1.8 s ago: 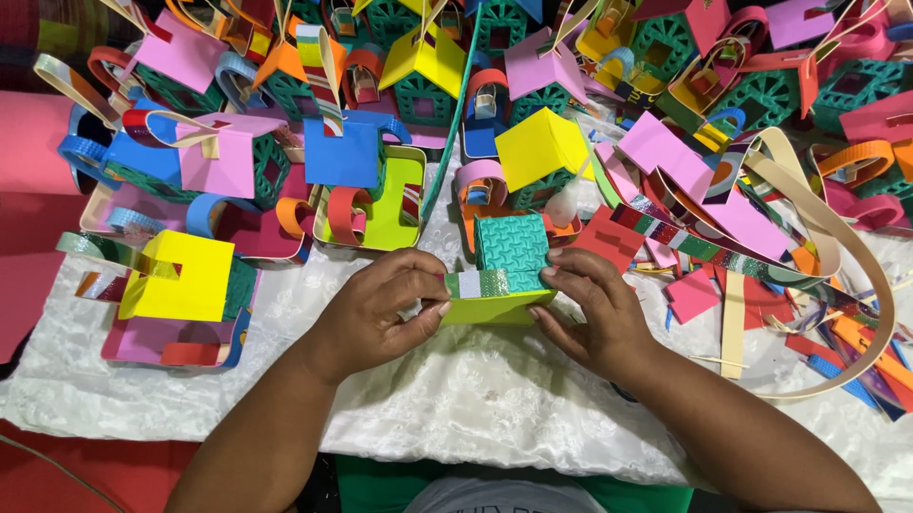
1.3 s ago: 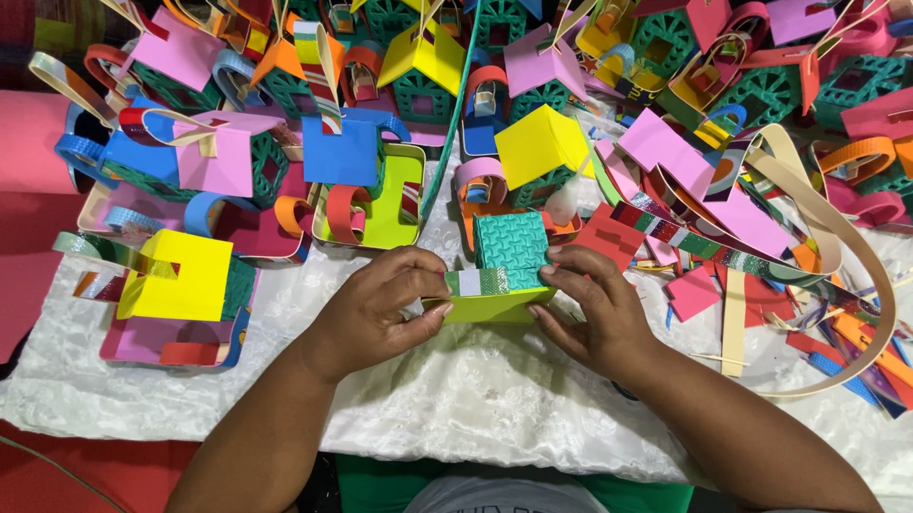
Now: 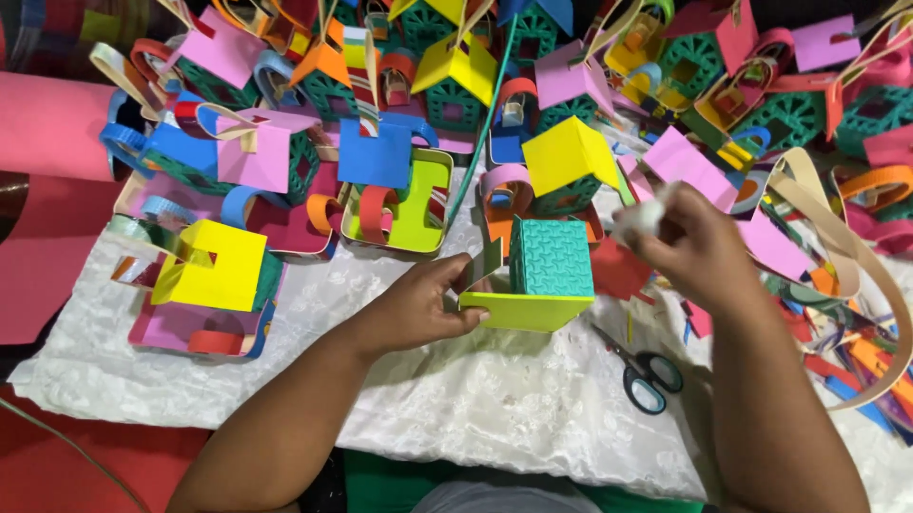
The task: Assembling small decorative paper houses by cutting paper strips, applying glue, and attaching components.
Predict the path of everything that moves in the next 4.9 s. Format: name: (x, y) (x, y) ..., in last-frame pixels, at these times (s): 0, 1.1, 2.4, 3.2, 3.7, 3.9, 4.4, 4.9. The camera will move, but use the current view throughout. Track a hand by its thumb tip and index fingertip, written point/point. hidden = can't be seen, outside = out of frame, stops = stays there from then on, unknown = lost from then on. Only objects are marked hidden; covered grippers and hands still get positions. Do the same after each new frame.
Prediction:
white glue bottle: (642, 218) (637, 283) (631, 278) (641, 271) (640, 272) (641, 276) (645, 278) (627, 281)
left hand: (484, 314)/(485, 296) (487, 316)/(492, 293) (490, 318)/(503, 280) (491, 317)/(497, 289) stops
right hand: (626, 237)/(630, 215) (630, 299)/(635, 279) (623, 288)/(633, 271) (634, 279)/(642, 265) (633, 282)/(642, 264) (633, 286)/(643, 269) (636, 290)/(643, 271) (618, 292)/(625, 273)

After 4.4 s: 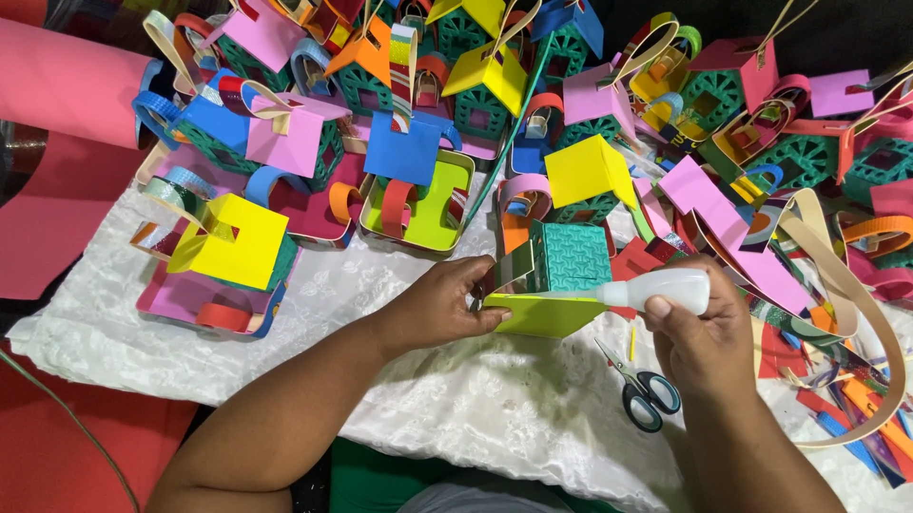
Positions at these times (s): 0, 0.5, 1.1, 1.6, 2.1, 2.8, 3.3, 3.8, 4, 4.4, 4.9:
white glue bottle: (663, 291) (645, 291) (662, 289) (683, 285) (697, 282) (695, 282) (708, 280) (724, 280) (741, 275) (723, 273) (744, 263)
right hand: (654, 302)/(661, 283) (636, 302)/(643, 284) (649, 297)/(660, 282) (669, 294)/(680, 280) (682, 293)/(692, 274) (682, 293)/(693, 275) (693, 291)/(703, 273) (708, 290)/(720, 273) (726, 285)/(734, 270) (708, 284)/(719, 270) (733, 279)/(733, 265)

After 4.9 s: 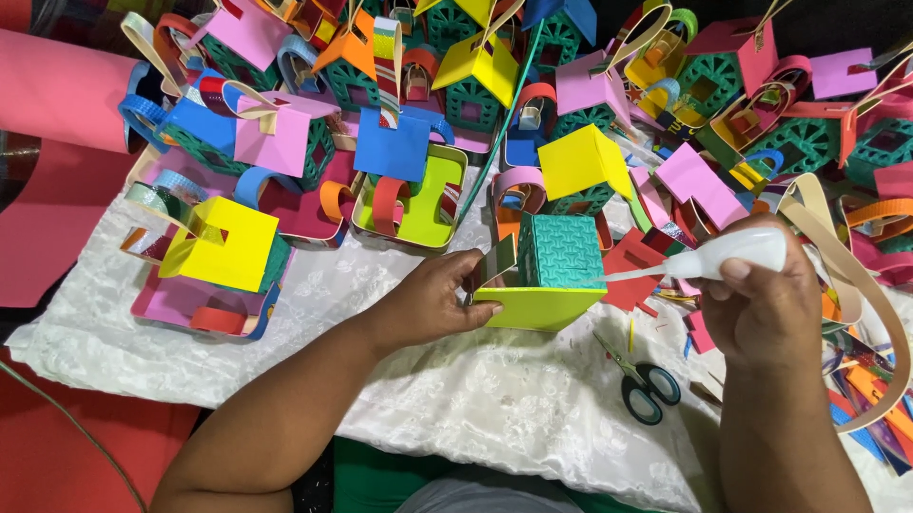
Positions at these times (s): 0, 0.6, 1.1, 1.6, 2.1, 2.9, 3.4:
white glue bottle: (736, 254) (674, 217) (618, 215) stops
right hand: (730, 269)/(730, 255) (667, 228)/(694, 206) (604, 236)/(623, 206) (619, 240)/(634, 211) (552, 310)/(535, 264) (563, 274)/(553, 262) (564, 285)/(559, 275)

